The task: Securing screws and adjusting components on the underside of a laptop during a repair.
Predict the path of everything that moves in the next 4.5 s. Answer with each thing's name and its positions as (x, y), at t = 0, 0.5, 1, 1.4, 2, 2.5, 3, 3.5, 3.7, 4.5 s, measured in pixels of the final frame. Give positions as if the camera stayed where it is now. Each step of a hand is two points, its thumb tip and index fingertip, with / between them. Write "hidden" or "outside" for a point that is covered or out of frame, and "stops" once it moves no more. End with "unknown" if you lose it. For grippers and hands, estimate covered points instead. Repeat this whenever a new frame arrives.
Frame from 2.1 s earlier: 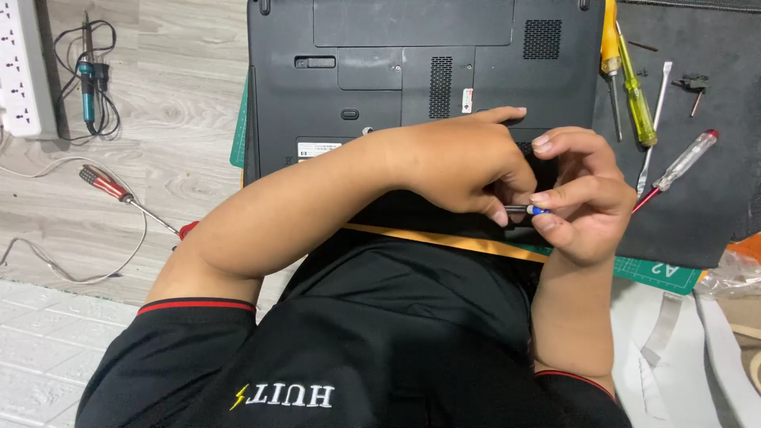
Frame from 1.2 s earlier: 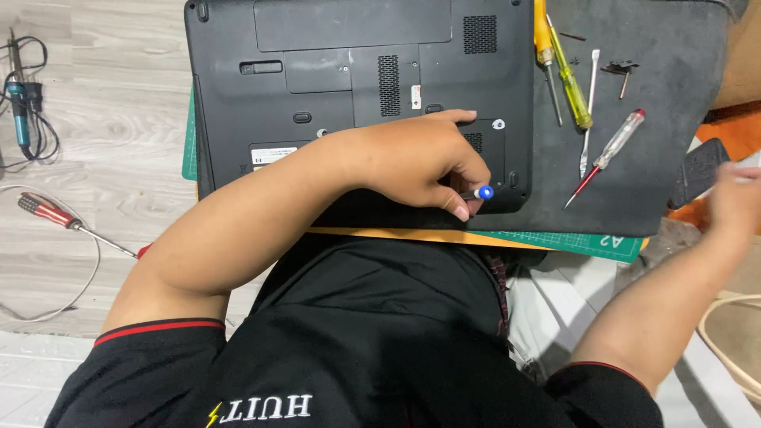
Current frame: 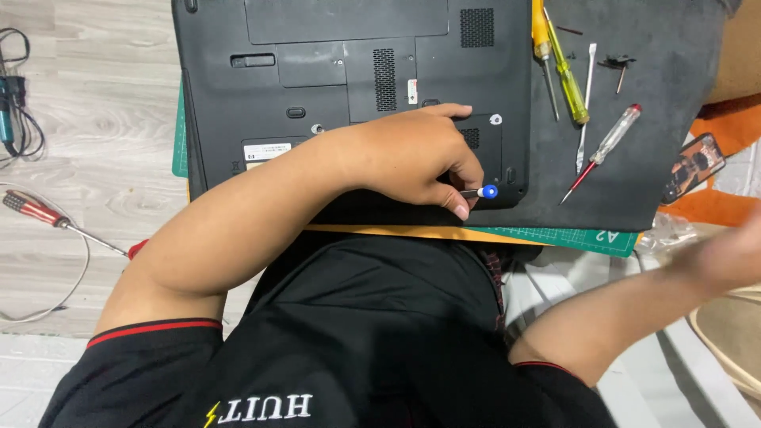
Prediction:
small black precision screwdriver with blue cap: (478, 193) (465, 198) (476, 196) (480, 197) (480, 194) (476, 201) (462, 213) (466, 208) stops
left hand: (469, 219)/(455, 210) (464, 237)/(460, 199) (473, 235)/(469, 195) (480, 232)/(470, 189) (472, 217)/(486, 205) (461, 199)/(474, 209) (461, 207)/(481, 207) (470, 210)/(475, 206) (474, 213)/(464, 198) (478, 211)/(472, 194)

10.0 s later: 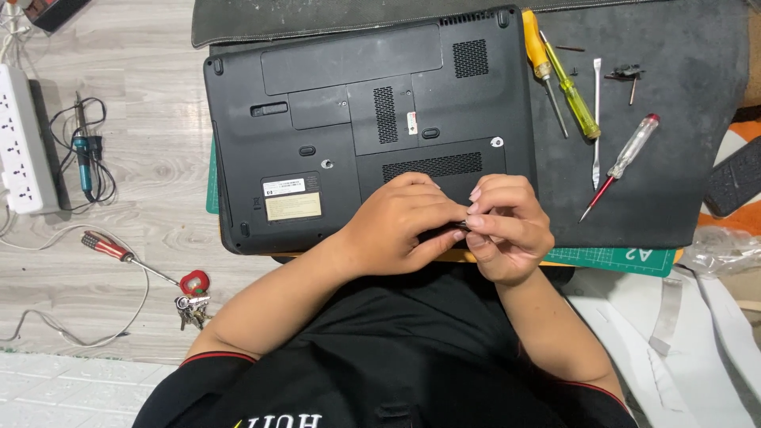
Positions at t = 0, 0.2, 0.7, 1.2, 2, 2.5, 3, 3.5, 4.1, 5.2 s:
small black precision screwdriver with blue cap: (463, 225) (462, 224) (459, 221) (427, 220) (429, 219) (427, 235) (444, 220) (444, 221) (447, 215) (451, 212)
left hand: (461, 233)/(469, 222) (458, 230)/(470, 220) (455, 224)/(469, 213) (461, 229)/(439, 215) (445, 225)/(439, 221) (444, 236)/(455, 236) (450, 233)/(462, 219) (448, 231)/(467, 220) (449, 229)/(466, 216) (456, 222)/(467, 212)
right hand: (468, 236)/(468, 225) (468, 235)/(468, 223) (471, 224)/(468, 210) (432, 230)/(437, 225) (428, 227)/(436, 224) (426, 236)/(433, 230) (442, 222)/(452, 218) (442, 221)/(453, 215) (448, 216)/(456, 211) (457, 210)/(464, 204)

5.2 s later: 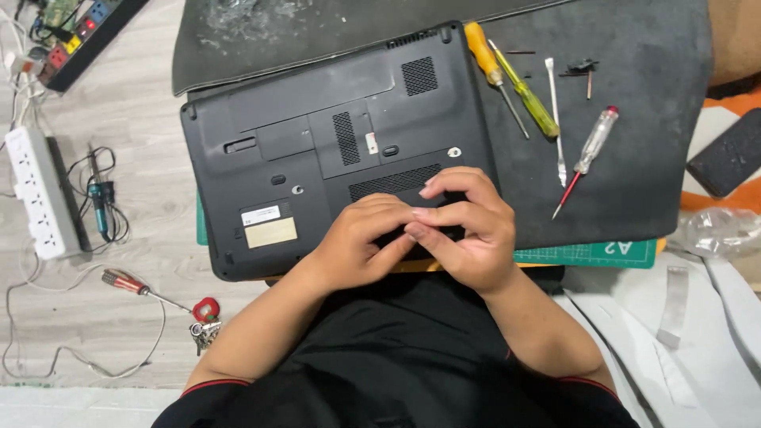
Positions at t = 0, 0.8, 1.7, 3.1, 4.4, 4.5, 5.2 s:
small black precision screwdriver with blue cap: (408, 224) (418, 227) (421, 229) (410, 239) (409, 240) (413, 241) (397, 243)
left hand: (416, 232)/(426, 222) (418, 235)/(434, 222) (418, 237)/(434, 223) (421, 242)/(424, 237) (420, 239)/(427, 236) (423, 240)/(421, 237) (424, 249)/(410, 242)
right hand: (410, 221)/(416, 215) (417, 226)/(426, 217) (419, 227)/(428, 219) (402, 244)/(412, 238) (404, 243)/(412, 237) (403, 244)/(411, 237) (391, 252)/(398, 246)

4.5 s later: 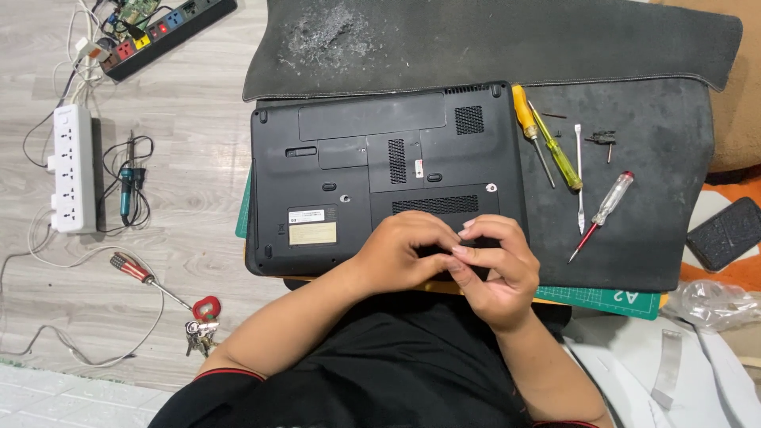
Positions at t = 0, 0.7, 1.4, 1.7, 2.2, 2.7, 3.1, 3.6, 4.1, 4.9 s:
small black precision screwdriver with blue cap: (452, 256) (438, 256) (448, 255) (448, 257) (459, 255) (469, 252) (456, 256) (445, 263) (448, 259) (452, 257)
left hand: (459, 258)/(458, 254) (459, 266)/(446, 258) (453, 262)/(462, 257) (457, 261)/(444, 251) (460, 256)/(458, 254) (461, 252)/(472, 249) (458, 256)/(459, 246) (461, 265)/(442, 256) (457, 265)/(450, 251) (455, 264)/(454, 249)
right hand: (445, 256)/(454, 251) (434, 261)/(442, 256) (446, 256)/(452, 249) (446, 264)/(438, 247) (453, 257)/(457, 244) (467, 254)/(469, 241) (456, 258)/(449, 245) (441, 268)/(438, 252) (446, 263)/(440, 248) (450, 262)/(444, 245)

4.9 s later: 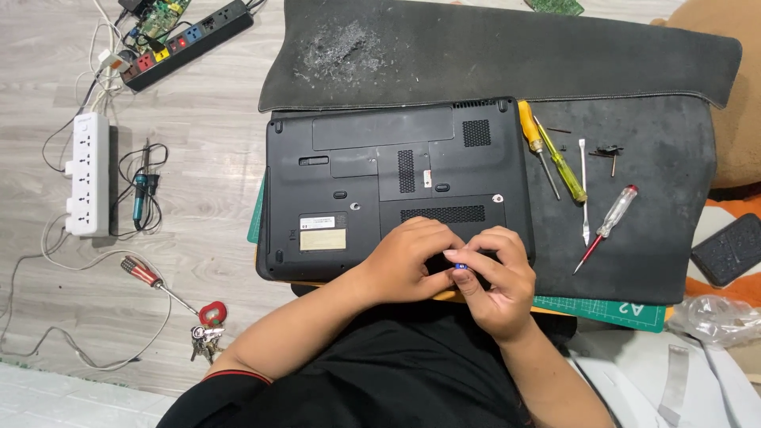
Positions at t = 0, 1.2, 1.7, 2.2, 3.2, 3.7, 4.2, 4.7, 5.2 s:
left hand: (460, 272)/(460, 257) (463, 265)/(467, 259) (460, 259)/(468, 255) (465, 263)/(465, 260) (467, 270)/(471, 256) (468, 275)/(455, 263) (463, 270)/(453, 259) (469, 271)/(459, 257) (467, 272)/(462, 238)
right hand: (455, 269)/(450, 253) (462, 260)/(464, 248) (462, 255)/(465, 244) (458, 259)/(464, 248) (451, 267)/(454, 253) (447, 271)/(447, 258) (456, 268)/(451, 254) (449, 272)/(445, 259) (483, 259)/(464, 247)

